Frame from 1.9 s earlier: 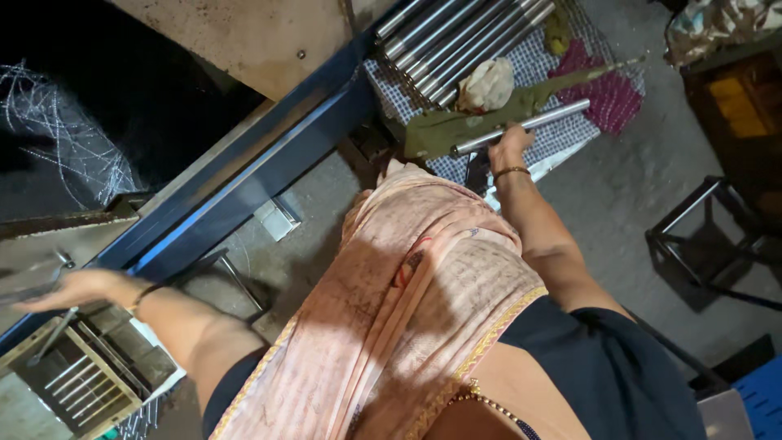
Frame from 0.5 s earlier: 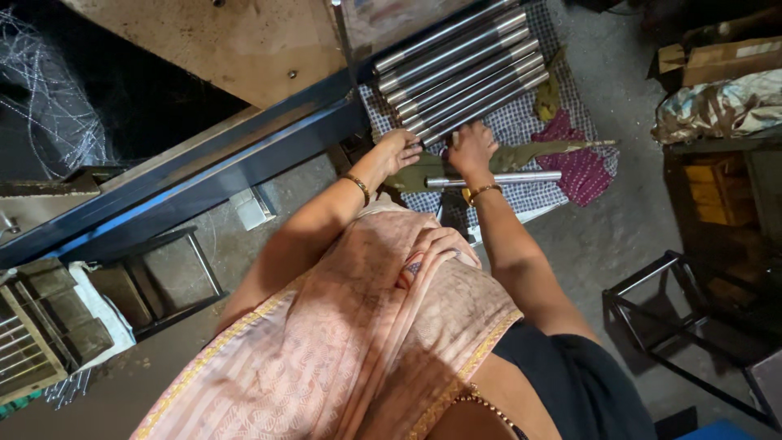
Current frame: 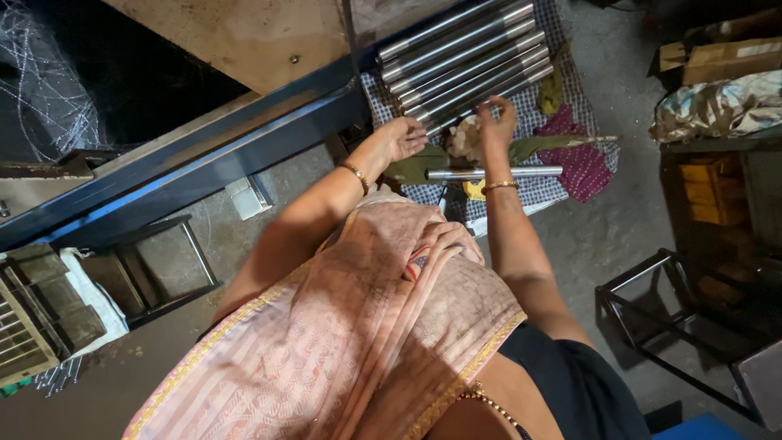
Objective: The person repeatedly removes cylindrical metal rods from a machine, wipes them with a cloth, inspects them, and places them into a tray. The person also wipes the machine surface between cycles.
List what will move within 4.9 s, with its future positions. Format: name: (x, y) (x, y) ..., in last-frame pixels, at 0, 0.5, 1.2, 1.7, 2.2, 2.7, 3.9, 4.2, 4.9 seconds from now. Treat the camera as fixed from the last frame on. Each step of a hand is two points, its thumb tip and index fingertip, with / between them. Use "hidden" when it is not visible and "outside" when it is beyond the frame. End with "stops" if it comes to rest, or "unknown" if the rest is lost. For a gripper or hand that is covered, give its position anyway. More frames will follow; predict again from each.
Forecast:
dark metal rod with shiny ends: (484, 103) (495, 90) (396, 144) (343, 122) (259, 22) outside outside outside outside
left hand: (430, 115)/(434, 122) (454, 121)/(459, 126) (327, 167)/(330, 161) (258, 175)/(239, 155) (105, 171)/(92, 155) outside outside outside outside
right hand: (479, 84)/(494, 74) (502, 54)/(485, 58) (389, 152)/(399, 142) (325, 143)/(327, 119) (206, 63)/(211, 20) outside outside outside outside

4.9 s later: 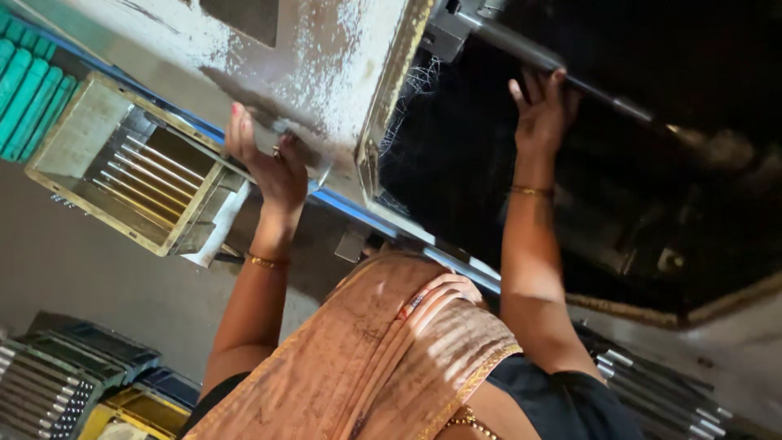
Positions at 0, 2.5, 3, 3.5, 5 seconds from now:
dark metal rod with shiny ends: (556, 70) hidden hidden hidden (575, 90)
left hand: (282, 135)/(247, 118) (296, 118)/(296, 108) (293, 114)/(293, 105) (293, 115)/(290, 105) (290, 132)/(284, 120)

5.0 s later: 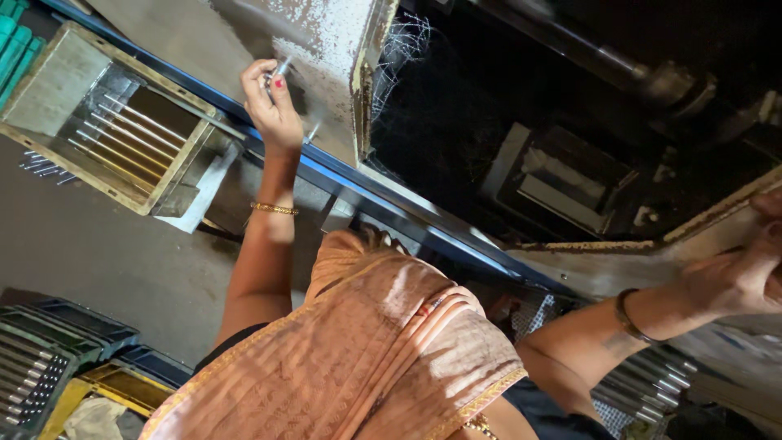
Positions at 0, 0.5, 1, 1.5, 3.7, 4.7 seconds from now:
sliding machine door with windows and handle: (257, 49) (257, 49) (257, 49) (257, 49) (230, 11) (350, 48)
left hand: (276, 75)/(269, 63) (275, 75)/(271, 63) (276, 77)/(270, 64) (275, 77)/(269, 63) (274, 55)/(273, 45) (453, 180)/(453, 156)

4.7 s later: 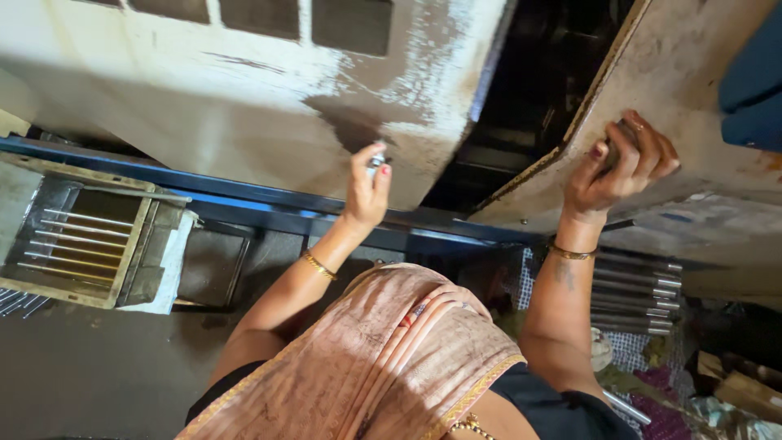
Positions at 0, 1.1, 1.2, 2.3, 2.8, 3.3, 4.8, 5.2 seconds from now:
sliding machine door with windows and handle: (263, 92) (331, 107) (330, 107) (333, 188) stops
beige rag with pink patterned patch: (599, 351) (599, 351) (599, 351) (599, 351) (602, 359) (642, 356) (510, 345) (508, 335)
small flat metal snap gauge: hidden hidden hidden (555, 417) (567, 422) (581, 428) stops
left hand: (385, 169)/(376, 147) (471, 189)/(474, 168) (471, 189)/(474, 167) unknown
right hand: (604, 143)/(606, 128) (616, 159)/(621, 132) (616, 157)/(620, 131) (527, 386)/(532, 385) (559, 365)/(574, 343) (670, 372)/(678, 359) (536, 354)/(535, 311) (576, 334)/(588, 319)

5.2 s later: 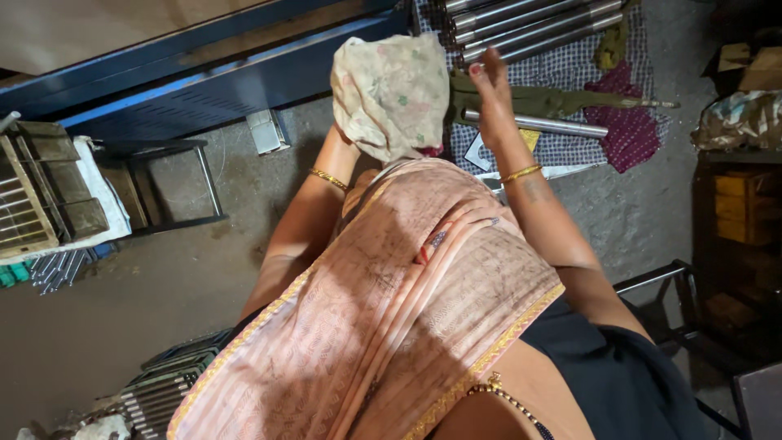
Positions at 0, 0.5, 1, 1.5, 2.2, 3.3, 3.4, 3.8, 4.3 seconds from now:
polished silver metal rod: (536, 123) (536, 123) (536, 123) (545, 132) (576, 74) (618, 104) (625, 105) (667, 45) (434, 54)
beige rag with pink patterned patch: (391, 98) (445, 73) (382, 73) (416, 90) (495, 84) (432, 167) (449, 161) (469, 97) (428, 12)
left hand: (380, 44)/(404, 47) (388, 70)/(394, 78) (343, 46)/(376, 39) (367, 49)/(404, 48) (475, 102)/(500, 69) (464, 168)/(477, 172) (490, 166)/(498, 151) (430, 71)/(464, 55) outside
right hand: (472, 62)/(490, 39) (477, 60)/(462, 54) (448, 108)/(449, 96) (479, 119)/(476, 103) (556, 87)/(578, 47) outside outside outside (674, 118)/(604, 89)

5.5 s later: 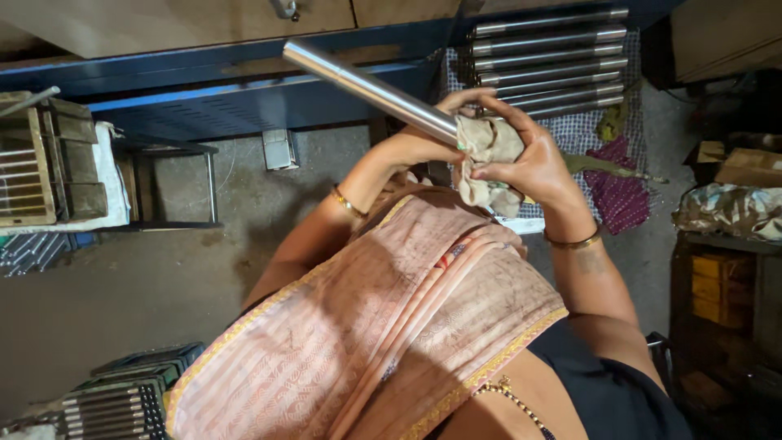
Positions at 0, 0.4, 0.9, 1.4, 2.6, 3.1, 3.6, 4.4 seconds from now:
polished silver metal rod: (397, 104) (398, 107) (411, 101) (397, 89) (341, 103) (360, 105) (364, 99) (285, 79)
beige rag with pink patterned patch: (489, 161) (450, 151) (486, 192) (464, 183) (535, 96) stops
stick wrapped in olive green cloth: (577, 164) (577, 164) (577, 164) (577, 164) (577, 164) (597, 147) (562, 158) (480, 167)
left hand: (471, 169)/(492, 88) (408, 79)/(411, 107) (443, 103)/(431, 121) (419, 74)/(412, 96) (394, 115)/(382, 127) (409, 120)/(394, 132) (410, 112)/(391, 130) (325, 64)/(319, 92)
right hand: (473, 179)/(484, 104) (446, 171)/(464, 121) (476, 188)/(457, 166) (454, 193)/(460, 155) (564, 112)/(580, 117) (597, 154)/(592, 168) (604, 150)/(599, 153) (508, 142)/(512, 140)

